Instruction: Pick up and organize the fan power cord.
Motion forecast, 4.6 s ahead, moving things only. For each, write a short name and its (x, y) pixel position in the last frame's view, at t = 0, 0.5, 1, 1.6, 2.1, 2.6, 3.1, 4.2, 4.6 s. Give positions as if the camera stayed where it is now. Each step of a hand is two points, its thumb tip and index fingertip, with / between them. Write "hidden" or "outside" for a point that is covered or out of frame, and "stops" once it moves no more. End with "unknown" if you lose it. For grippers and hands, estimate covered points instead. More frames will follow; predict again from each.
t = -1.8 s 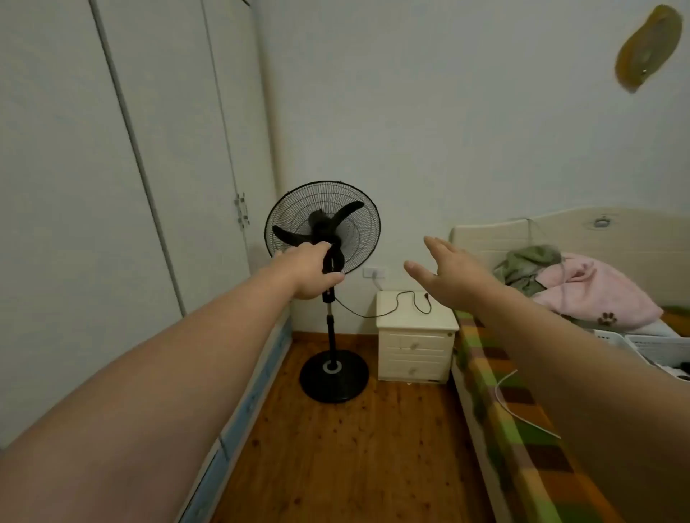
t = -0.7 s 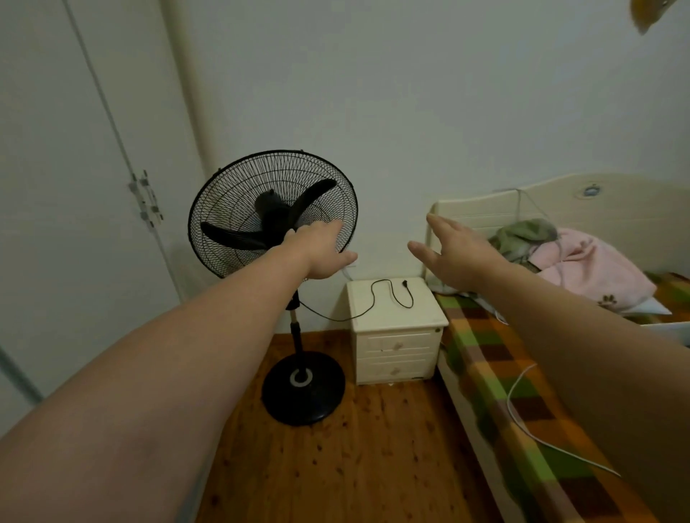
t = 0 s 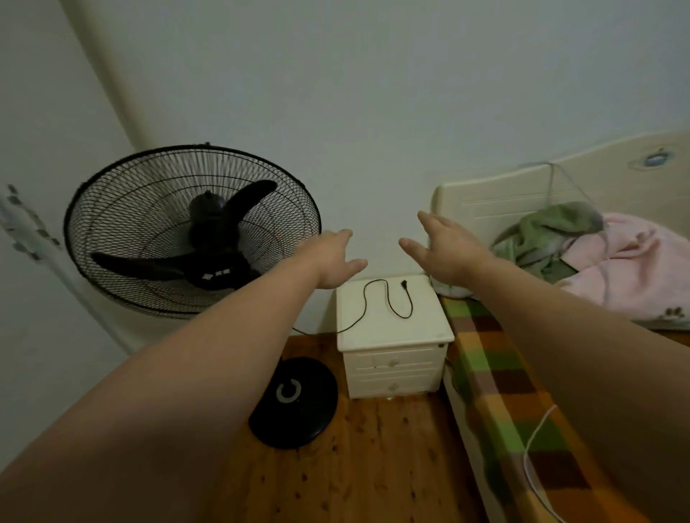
black power cord with plug: (375, 287) (375, 287) (375, 287) (375, 287) (375, 287) (375, 287) (386, 298) (381, 291) (382, 290)
left hand: (366, 259)/(346, 228) (386, 250)/(371, 231) (377, 240)/(367, 233) (378, 249)/(364, 246) (381, 289)/(368, 289) (386, 296)/(368, 294) (388, 303)/(366, 298) (375, 295)/(378, 297) (381, 290)/(383, 295)
right hand: (403, 238)/(422, 210) (411, 235)/(426, 217) (396, 231)/(411, 220) (396, 244)/(404, 241) (400, 283)/(407, 281) (399, 297)/(406, 291) (409, 305)/(410, 302) (394, 289)/(392, 287) (390, 293)/(387, 293)

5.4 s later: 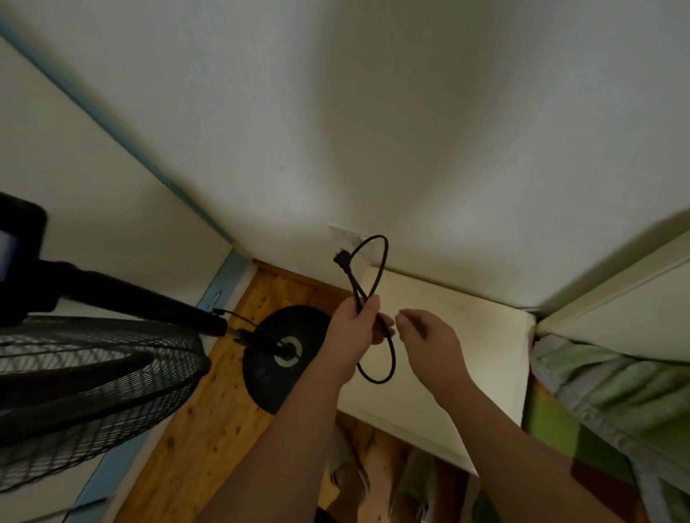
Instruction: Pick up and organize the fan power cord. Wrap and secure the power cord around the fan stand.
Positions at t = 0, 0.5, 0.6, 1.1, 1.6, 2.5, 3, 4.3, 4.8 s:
black pedestal fan: (108, 297) (108, 297) (108, 297) (108, 297) (108, 297) (108, 297) (108, 297) outside outside
black power cord with plug: (367, 299) (345, 266) (338, 260) (292, 301) (231, 342) (229, 291) (170, 276) (24, 415) outside
left hand: (376, 296)/(383, 308) (353, 284)/(365, 285) (350, 283)/(361, 289) (306, 310)/(324, 301) (259, 350)/(270, 366) (253, 311)/(263, 307) (196, 279)/(201, 277) (51, 386)/(60, 386) outside
right hand: (400, 315)/(400, 310) (324, 252)/(362, 229) (317, 240)/(341, 224) (270, 269)/(271, 270) (211, 313)/(204, 311) (202, 278)/(200, 282) (95, 215)/(110, 237) outside outside

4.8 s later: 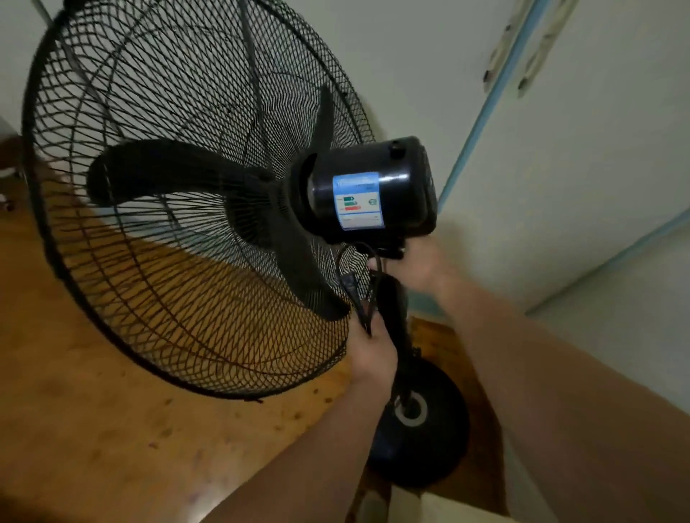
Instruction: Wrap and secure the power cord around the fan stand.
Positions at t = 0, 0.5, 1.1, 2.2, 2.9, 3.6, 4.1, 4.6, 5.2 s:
black pedestal fan: (345, 232) (287, 222) (248, 206) (191, 218) (179, 230) (193, 249) (197, 256) (190, 259) (86, 251)
black power cord with plug: (363, 302) (320, 277) (272, 252) (212, 269) (218, 292) (206, 293) (207, 295) (200, 297) (125, 294)
left hand: (374, 314)/(367, 300) (329, 288)/(333, 280) (284, 265)/(286, 257) (250, 263)/(230, 270) (253, 265)/(222, 296) (241, 268)/(235, 272) (238, 269)/(238, 277) (230, 270)/(230, 277) (151, 253)/(168, 269)
right hand: (368, 264)/(381, 243) (313, 244)/(327, 222) (253, 222)/(266, 218) (183, 228)/(198, 209) (167, 235)/(186, 219) (248, 258)/(253, 264) (253, 284)/(259, 303) (252, 292)/(258, 311) (195, 271)/(222, 293)

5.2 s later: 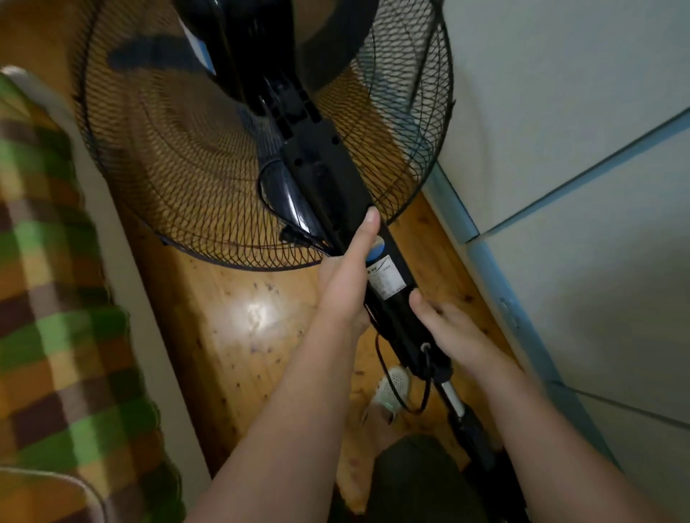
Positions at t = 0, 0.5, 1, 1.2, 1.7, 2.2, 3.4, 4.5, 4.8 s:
black pedestal fan: (313, 167) (108, 80) outside (2, 11) outside outside outside outside outside
black power cord with plug: (315, 242) (155, 202) (76, 164) (84, 126) outside outside outside outside outside
left hand: (379, 217)/(378, 236) (203, 102)/(264, 176) (92, 71)/(157, 135) (103, 33)/(162, 109) outside outside outside outside outside
right hand: (409, 283)/(407, 298) (281, 215)/(324, 256) (160, 188)/(226, 257) (162, 130)/(226, 215) outside/(204, 67) outside outside outside outside

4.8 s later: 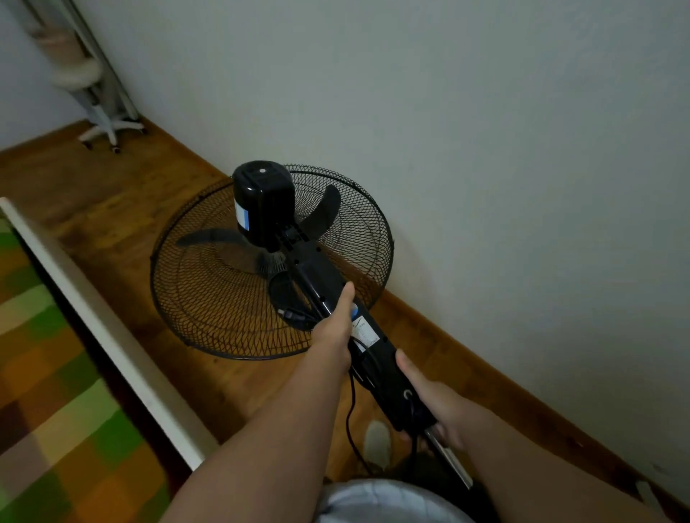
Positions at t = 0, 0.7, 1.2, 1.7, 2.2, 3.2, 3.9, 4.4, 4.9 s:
black pedestal fan: (300, 253) (192, 220) (71, 166) (54, 121) (26, 99) outside outside outside outside
black power cord with plug: (307, 319) (221, 278) (107, 220) (83, 162) (61, 139) outside outside outside outside
left hand: (357, 279)/(351, 314) (252, 230)/(268, 264) (124, 165)/(161, 207) (102, 114)/(133, 160) (82, 101)/(103, 133) outside/(9, 99) outside outside outside
right hand: (395, 354)/(391, 398) (296, 274)/(308, 322) (179, 210)/(200, 257) (144, 151)/(178, 193) (114, 121)/(145, 165) outside/(46, 117) outside/(19, 85) outside outside

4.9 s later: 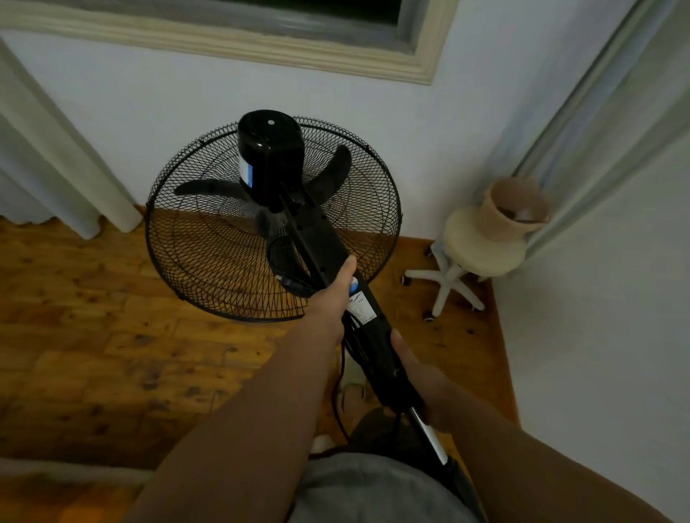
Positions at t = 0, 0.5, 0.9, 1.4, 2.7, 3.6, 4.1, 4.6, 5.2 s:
black pedestal fan: (305, 216) (248, 159) (168, 156) outside outside outside outside outside outside
black power cord with plug: (305, 288) (267, 223) (208, 216) (55, 231) outside outside outside outside outside
left hand: (360, 256)/(345, 291) (304, 176)/(302, 226) (229, 162)/(245, 215) (60, 164)/(109, 218) outside outside outside outside outside
right hand: (394, 328)/(387, 359) (343, 223)/(349, 271) (280, 190)/(300, 223) (122, 188)/(185, 226) outside outside outside outside outside

